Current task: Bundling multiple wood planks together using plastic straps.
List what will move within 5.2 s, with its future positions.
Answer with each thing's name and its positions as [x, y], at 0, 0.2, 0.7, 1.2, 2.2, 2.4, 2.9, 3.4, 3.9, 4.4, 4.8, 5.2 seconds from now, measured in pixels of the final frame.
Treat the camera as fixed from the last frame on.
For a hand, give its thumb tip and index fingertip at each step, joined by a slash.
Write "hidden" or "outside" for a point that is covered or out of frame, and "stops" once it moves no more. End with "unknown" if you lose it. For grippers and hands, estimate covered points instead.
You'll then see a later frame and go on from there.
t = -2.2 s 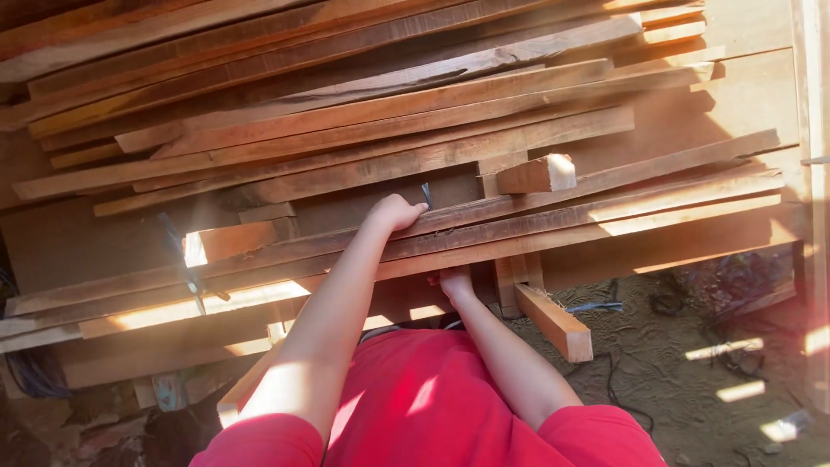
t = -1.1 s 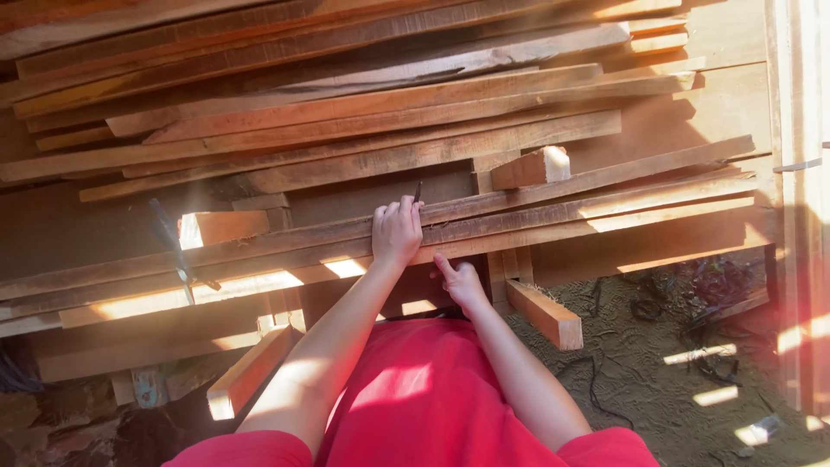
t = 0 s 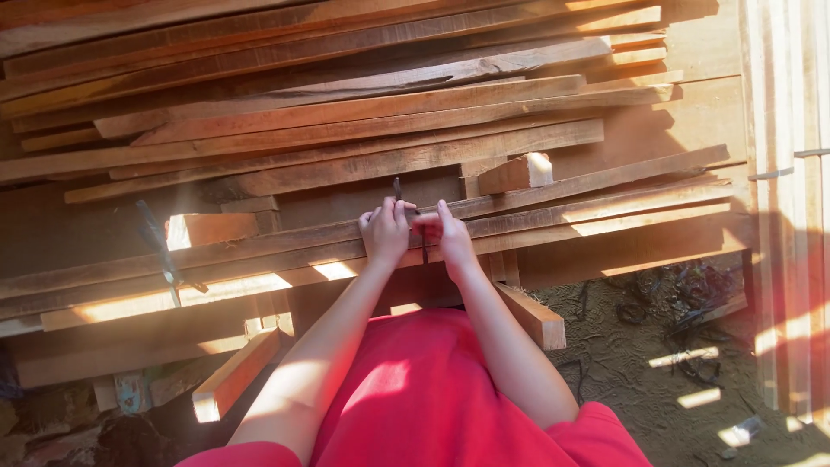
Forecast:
black plastic strap: [418, 221] [422, 198] [411, 195] [410, 198] [419, 193] [420, 194] [418, 193] [418, 192] [420, 194] [419, 196] stops
left hand: [402, 203]/[407, 208] [403, 203]/[408, 210] [412, 207]/[417, 212] [409, 198]/[417, 203] [426, 184]/[425, 184] [423, 184]/[425, 184] [415, 185]/[415, 198] [422, 190]/[425, 194] [420, 201]/[420, 195] [415, 198]/[417, 195] [417, 193]/[416, 191] [419, 189]/[414, 190]
right hand: [439, 204]/[419, 219] [423, 205]/[416, 197] [403, 181]/[401, 176] [410, 225]/[415, 217] [415, 205]/[414, 204] [416, 199]/[418, 206] [417, 191]/[419, 208] [419, 193]/[419, 203] [423, 188]/[423, 197] [417, 205]/[418, 186] [422, 204]/[423, 204] [418, 212]/[417, 210]

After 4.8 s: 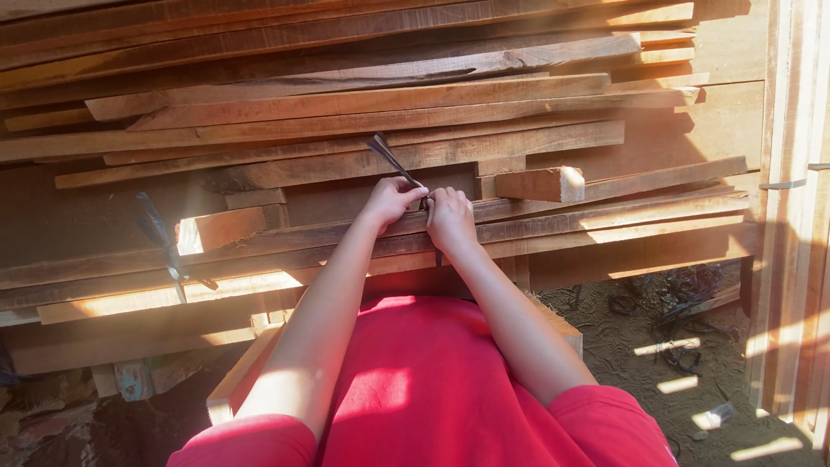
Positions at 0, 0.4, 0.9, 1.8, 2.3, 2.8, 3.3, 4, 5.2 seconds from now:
left hand: [425, 191]/[423, 189] [427, 188]/[421, 187] [421, 183]/[423, 188] [440, 204]/[429, 213] [426, 189]/[428, 205] [431, 185]/[435, 197] [437, 203]/[435, 203] [429, 192]/[431, 197] [422, 179]/[421, 184]
right hand: [430, 203]/[431, 203] [425, 211]/[423, 208] [427, 196]/[423, 198] [423, 226]/[425, 230] [428, 213]/[425, 226] [427, 232]/[427, 235] [426, 228]/[427, 234] [423, 233]/[425, 235] [424, 204]/[429, 197]

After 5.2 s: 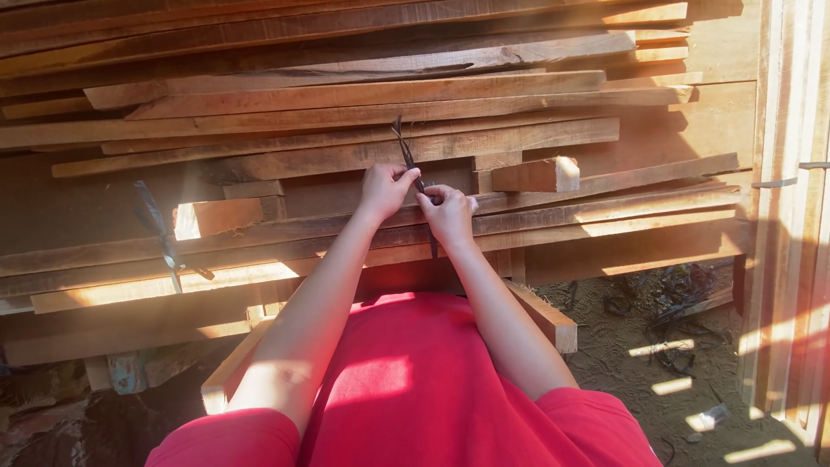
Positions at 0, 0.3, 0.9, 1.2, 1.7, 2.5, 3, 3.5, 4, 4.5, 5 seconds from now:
black plastic strap: [421, 191] [424, 190] [428, 192] [427, 195] [428, 198] [435, 202] [436, 201] [423, 204] stops
left hand: [415, 173]/[415, 179] [410, 177]/[419, 180] [414, 200]/[420, 200] [423, 204]/[428, 195] [424, 202]/[425, 199] stops
right hand: [418, 198]/[423, 192] [422, 196]/[423, 195] [426, 195]/[424, 196] [428, 196]/[428, 197] [427, 204]/[425, 198] [436, 202]/[441, 205] [435, 205]/[438, 208] [426, 211]/[428, 209] [427, 207]/[419, 197] [422, 204]/[421, 200] [422, 220]/[421, 217]

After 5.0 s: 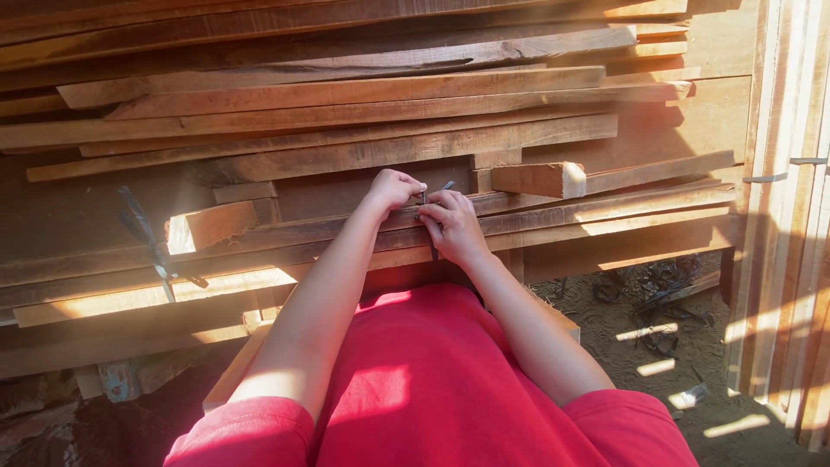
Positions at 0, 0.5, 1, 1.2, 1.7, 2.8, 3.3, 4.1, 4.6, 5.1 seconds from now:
bundle of wood planks: [363, 241] [363, 241] [363, 241] [363, 241] [363, 241] [376, 228] [369, 234] [357, 242] stops
left hand: [420, 191]/[422, 191] [431, 194]/[424, 197] [429, 188]/[420, 185] [428, 189]/[417, 190] [423, 173]/[425, 179] [360, 190]/[350, 204] [361, 200]/[354, 209] [303, 238]/[313, 243] [292, 229]/[306, 255] [302, 240]/[303, 259]
right hand: [421, 217]/[420, 214] [405, 211]/[430, 217] [418, 212]/[425, 219] [419, 217]/[425, 225] [414, 210]/[426, 220] [407, 199]/[423, 184] [409, 207]/[426, 201] [390, 271]/[370, 206] [382, 276]/[370, 202] [382, 271]/[372, 205]

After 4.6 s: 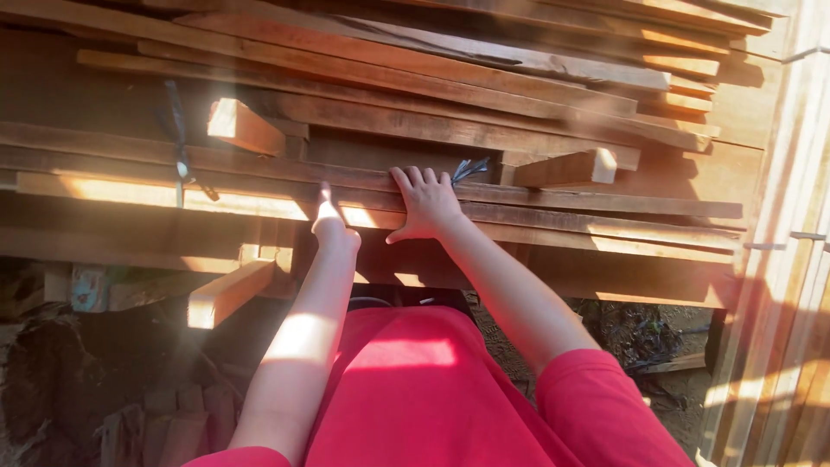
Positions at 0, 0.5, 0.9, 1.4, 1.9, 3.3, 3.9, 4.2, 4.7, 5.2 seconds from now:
bundle of wood planks: [370, 201] [373, 200] [365, 210] [358, 219] [369, 246] [361, 217] stops
black plastic strap: [462, 174] [462, 174] [462, 174] [457, 217] [455, 264] [462, 186] [456, 200] [453, 207] [447, 209] [446, 211]
left hand: [318, 173]/[320, 211] [329, 178]/[319, 209] [324, 174]/[327, 212] [317, 203]/[334, 222] [331, 238]/[335, 236] [278, 234]/[304, 231] [271, 241]/[283, 239] [271, 241]/[275, 238] [250, 255]/[268, 240] [249, 245]/[278, 240]
right hand: [392, 243]/[396, 168] [393, 237]/[398, 171] [363, 202]/[395, 193] [369, 236]/[392, 199] [380, 280]/[392, 236] [368, 195]/[384, 190] [428, 242]/[431, 173] [451, 247]/[439, 187] [425, 186]/[447, 208] [427, 192]/[448, 217]

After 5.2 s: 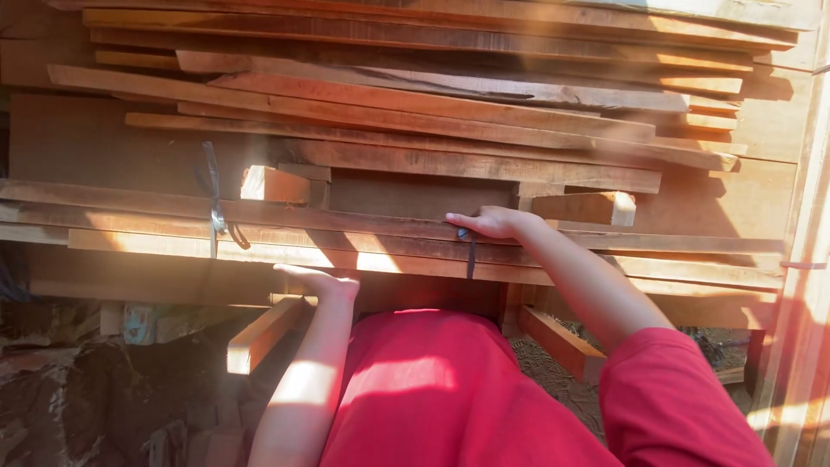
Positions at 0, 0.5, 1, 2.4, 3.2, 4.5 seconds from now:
bundle of wood planks: [385, 244] [403, 279] [571, 364] [746, 373] [789, 305] [772, 182]
black plastic strap: [466, 236] [535, 261] [698, 387] [768, 456] [758, 422] [684, 262]
left hand: [280, 270]/[307, 262] [244, 304]/[296, 270] [388, 426]/[358, 267] [788, 309]/[704, 280] outside/[787, 222] outside/[823, 99]
right hand: [446, 219]/[469, 241] [513, 282]/[529, 261] [684, 424]/[676, 374] [769, 463]/[730, 437] [767, 414]/[723, 404] [716, 257]/[665, 255]

